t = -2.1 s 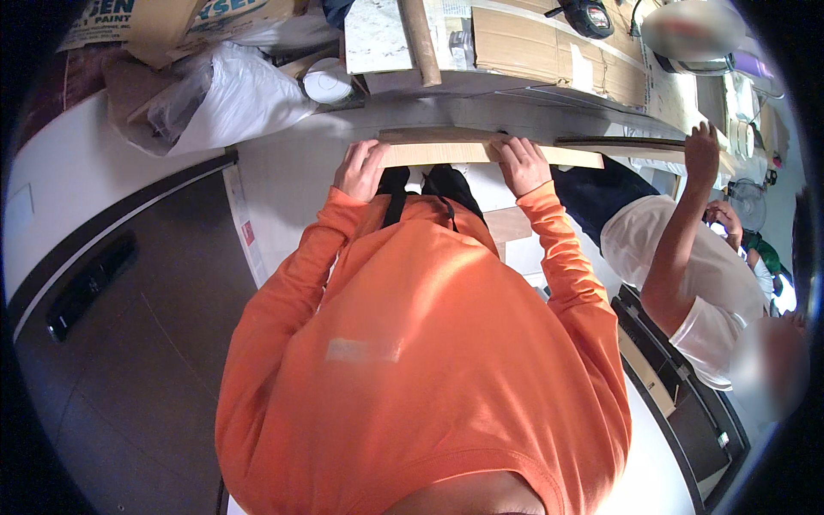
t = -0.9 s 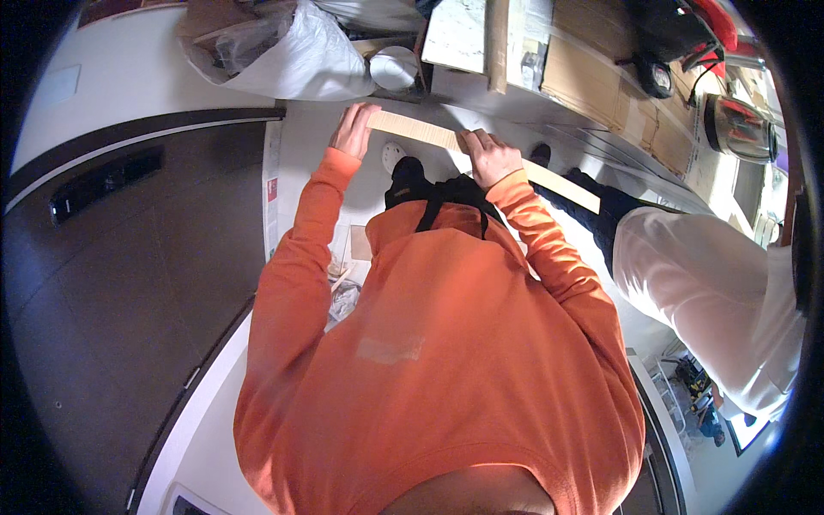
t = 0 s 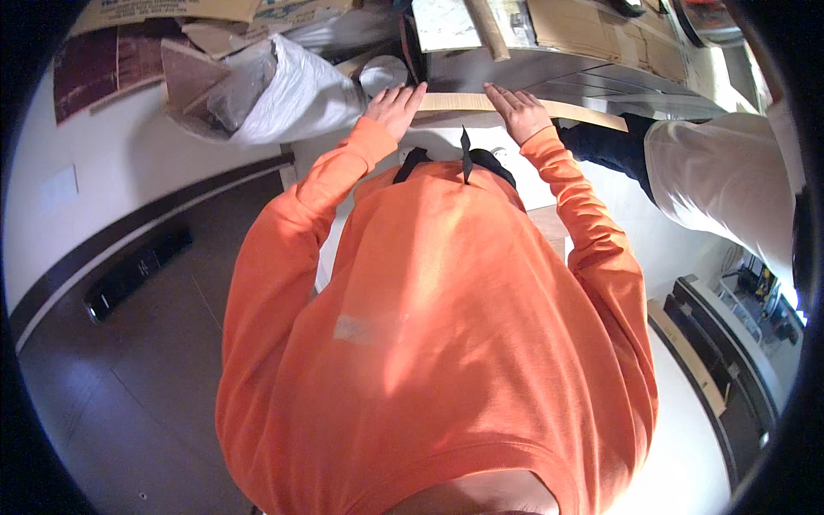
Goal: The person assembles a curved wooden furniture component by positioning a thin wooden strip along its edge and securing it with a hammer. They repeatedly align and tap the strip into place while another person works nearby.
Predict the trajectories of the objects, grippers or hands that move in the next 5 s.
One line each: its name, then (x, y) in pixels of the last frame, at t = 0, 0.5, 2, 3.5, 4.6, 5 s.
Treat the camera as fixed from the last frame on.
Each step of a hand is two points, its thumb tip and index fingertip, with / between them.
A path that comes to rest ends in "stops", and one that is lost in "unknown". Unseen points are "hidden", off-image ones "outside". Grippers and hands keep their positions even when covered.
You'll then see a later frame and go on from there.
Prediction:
claw hammer with wooden handle: (483, 22) outside (411, 127) (447, 124) (468, 122) (498, 120)
brown plywood panel: (461, 108) (476, 133) (431, 135) (429, 118) (453, 116) (458, 113)
thin light wood edging strip: (489, 103) (497, 124) (432, 129) (446, 123) (462, 127) (466, 124)
left hand: (408, 110)/(423, 83) (420, 127)/(436, 110) (413, 137)/(415, 116) (410, 126)/(420, 112) (426, 129)/(428, 121) (428, 127)/(428, 120)
right hand: (504, 108)/(487, 84) outside (420, 147)/(431, 148) (451, 139)/(466, 144) (471, 135)/(484, 142) (493, 137)/(504, 145)

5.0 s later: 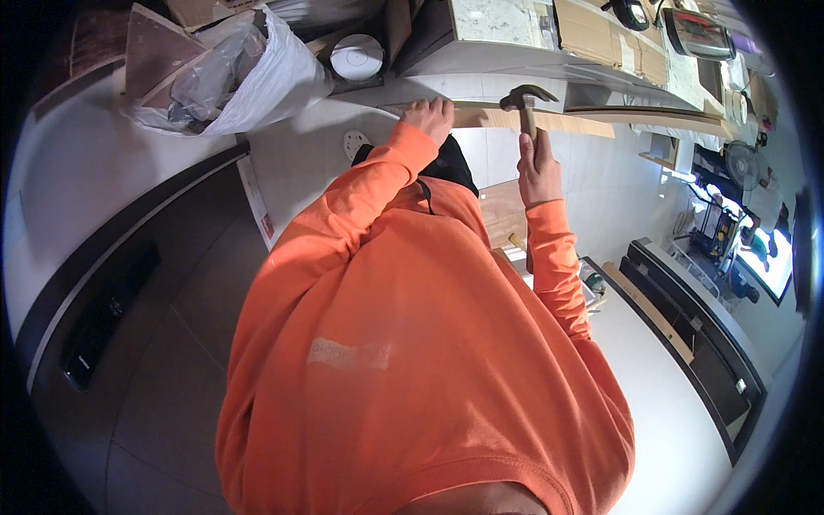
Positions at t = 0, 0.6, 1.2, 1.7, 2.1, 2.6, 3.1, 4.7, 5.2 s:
claw hammer with wooden handle: (528, 122) (554, 125) (539, 115) (567, 114) (572, 122) (587, 131) (590, 121) (631, 123) (649, 128)
brown plywood panel: (471, 106) (482, 101) (495, 106) (503, 99) (504, 102) (485, 100) (484, 98) (552, 122) (597, 122)
thin light wood edging strip: (479, 117) (499, 114) (504, 112) (507, 111) (508, 117) (511, 115) (507, 115) (554, 119) (600, 122)
left hand: (438, 118)/(439, 110) (438, 115)/(441, 103) (479, 109)/(479, 101) (476, 109)/(478, 103) (476, 113)/(477, 106) (524, 118)/(525, 110) (523, 117)/(523, 111) (545, 124)/(546, 109) (587, 123)/(590, 116)
right hand: (519, 136)/(524, 143) (550, 138)/(548, 141) (544, 127)/(545, 124) (568, 128)/(567, 133) (575, 132)/(575, 135) (591, 145)/(586, 148) (591, 136)/(588, 141) (636, 134)/(626, 132) (652, 134)/(643, 128)

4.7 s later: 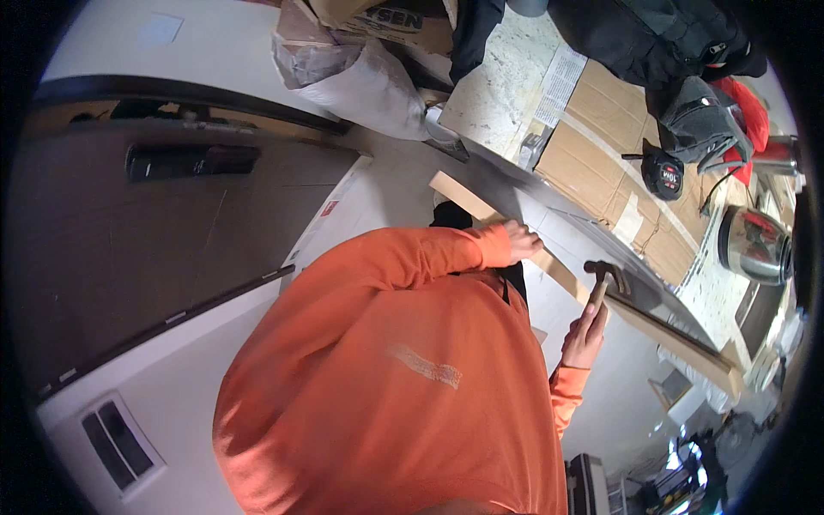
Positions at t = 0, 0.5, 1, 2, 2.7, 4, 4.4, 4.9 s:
claw hammer with wooden handle: (597, 294) (628, 319) (616, 316) (618, 305) (626, 309) (664, 317) (639, 315) (644, 262)
brown plywood panel: (530, 255) (585, 289) (575, 277) (544, 248) (552, 246) (591, 261) (582, 248) (573, 234)
thin light wood edging strip: (534, 254) (588, 290) (581, 278) (582, 285) (569, 273) (597, 255) (607, 227) (585, 213)
left hand: (521, 251)/(533, 241) (574, 283)/(581, 278) (566, 269)/(578, 264) (571, 278)/(574, 271) (580, 278)/(583, 271) (589, 254)/(607, 246) (598, 230)/(611, 221) (581, 220)/(578, 203)
right hand: (593, 305)/(589, 302) (624, 325)/(624, 318) (613, 323)/(608, 326) (618, 316)/(614, 317) (622, 324)/(619, 323) (659, 326)/(653, 321) (632, 321)/(627, 319) (640, 274)/(630, 275)

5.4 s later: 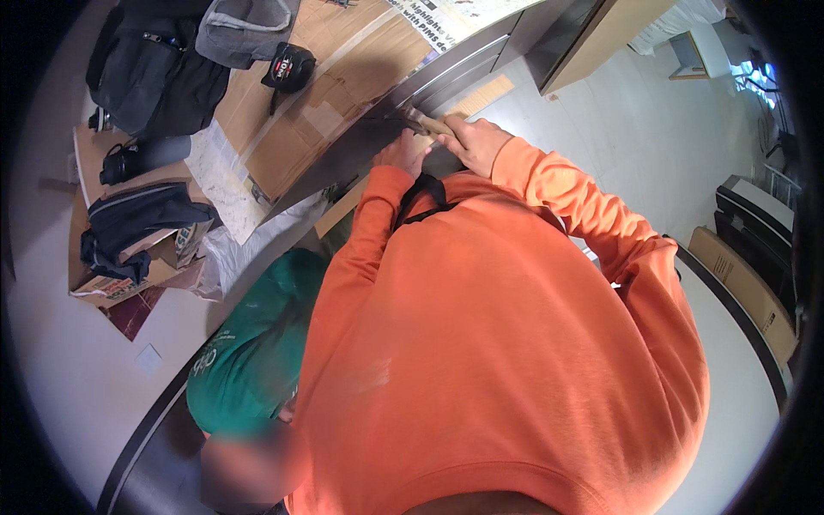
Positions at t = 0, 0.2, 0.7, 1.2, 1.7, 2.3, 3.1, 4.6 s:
claw hammer with wooden handle: (434, 125) (430, 122) (443, 125) (433, 68) (419, 209) (410, 327) (386, 337) (365, 293)
brown plywood panel: (438, 160) (439, 160) (440, 154) (405, 147) (416, 146) (387, 200) (416, 363) (467, 355)
thin light wood edging strip: (415, 145) (423, 149) (433, 150) (410, 156) (409, 114) (412, 145) (452, 375) (542, 393)
left hand: (422, 149)/(411, 139) (422, 157)/(413, 146) (426, 159)/(420, 147) (391, 172)/(391, 159) (390, 140)/(389, 110) (374, 172)/(386, 147) (413, 350)/(438, 369) (500, 383)/(513, 392)
right hand: (441, 138)/(450, 137) (437, 135)/(448, 132) (452, 137)/(463, 131) (436, 89)/(435, 89) (391, 220)/(401, 194) (393, 331)/(409, 318) (380, 337)/(379, 331) (361, 292)/(363, 288)

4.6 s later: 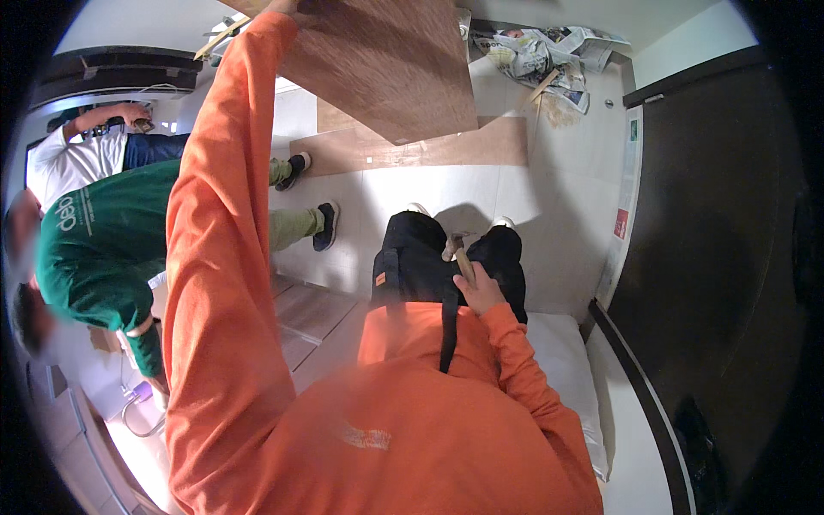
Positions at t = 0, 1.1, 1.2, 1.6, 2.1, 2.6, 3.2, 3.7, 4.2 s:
claw hammer with wooden handle: (463, 263) (487, 201) (514, 118) outside outside outside outside outside outside
brown plywood panel: (390, 64) (386, 14) (379, 14) outside outside outside outside outside outside
thin light wood edging strip: (225, 33) outside outside outside outside outside outside outside outside
left hand: (320, 19)/outside outside outside outside outside outside outside outside outside
right hand: (455, 276)/(466, 267) (485, 210)/(490, 208) (509, 130)/(515, 139) outside outside outside outside outside outside

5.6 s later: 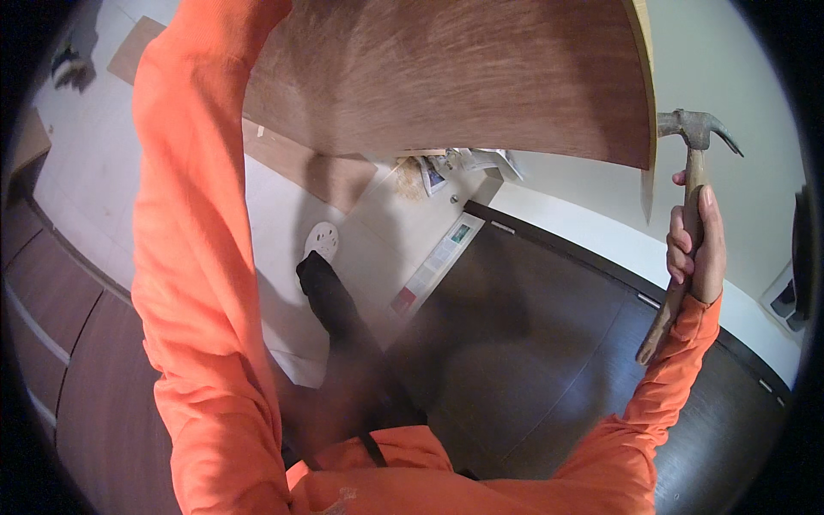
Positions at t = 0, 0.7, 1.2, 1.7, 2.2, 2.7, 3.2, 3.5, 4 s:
claw hammer with wooden handle: (694, 196) (706, 213) (704, 207) (727, 189) (718, 139) (745, 134) (730, 117) (726, 151) hidden
brown plywood panel: hidden hidden (425, 99) (421, 88) (385, 63) (370, 65) (370, 67) (365, 70) (323, 61)
thin light wood edging strip: hidden hidden (651, 81) (632, 17) outside outside outside outside outside
right hand: (714, 189)/(679, 179) (731, 206)/(699, 190) (720, 197)/(683, 183) (739, 174)/(696, 159) (749, 123)/(698, 113) (764, 118)/(710, 106) unknown

